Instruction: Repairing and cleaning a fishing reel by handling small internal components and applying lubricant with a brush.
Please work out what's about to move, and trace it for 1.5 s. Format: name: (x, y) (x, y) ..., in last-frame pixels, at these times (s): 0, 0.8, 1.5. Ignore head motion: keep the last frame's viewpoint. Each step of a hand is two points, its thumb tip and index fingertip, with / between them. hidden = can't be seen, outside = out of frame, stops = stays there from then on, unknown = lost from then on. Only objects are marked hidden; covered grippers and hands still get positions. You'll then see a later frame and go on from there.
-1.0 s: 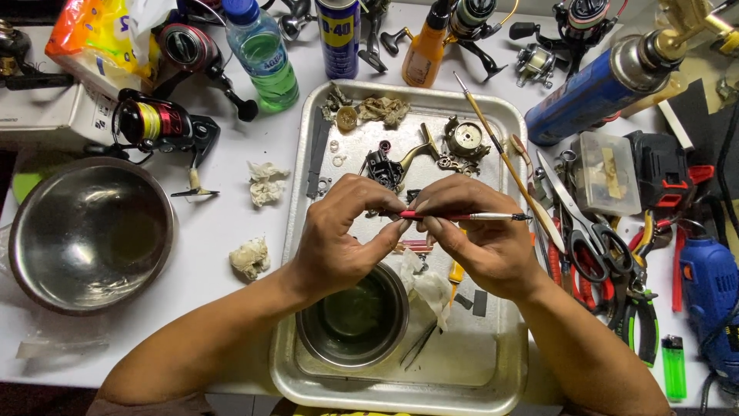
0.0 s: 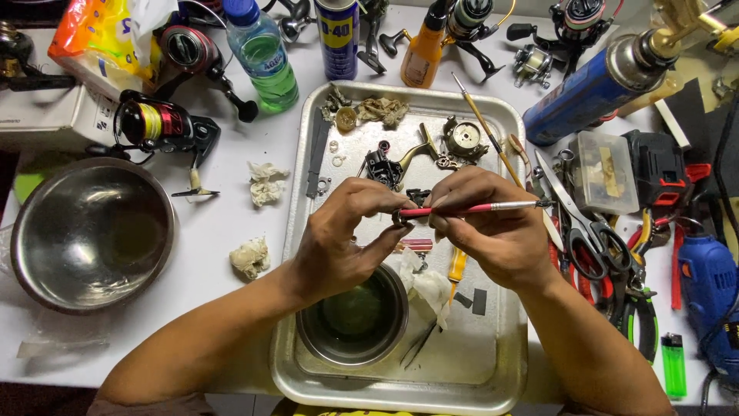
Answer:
red-handled small brush: (477, 208) (472, 227) (474, 225)
left hand: (406, 227)/(402, 202) (413, 232)/(414, 225) (412, 231)/(412, 222)
right hand: (435, 221)/(443, 208) (423, 230)/(425, 226) (426, 226)/(428, 222)

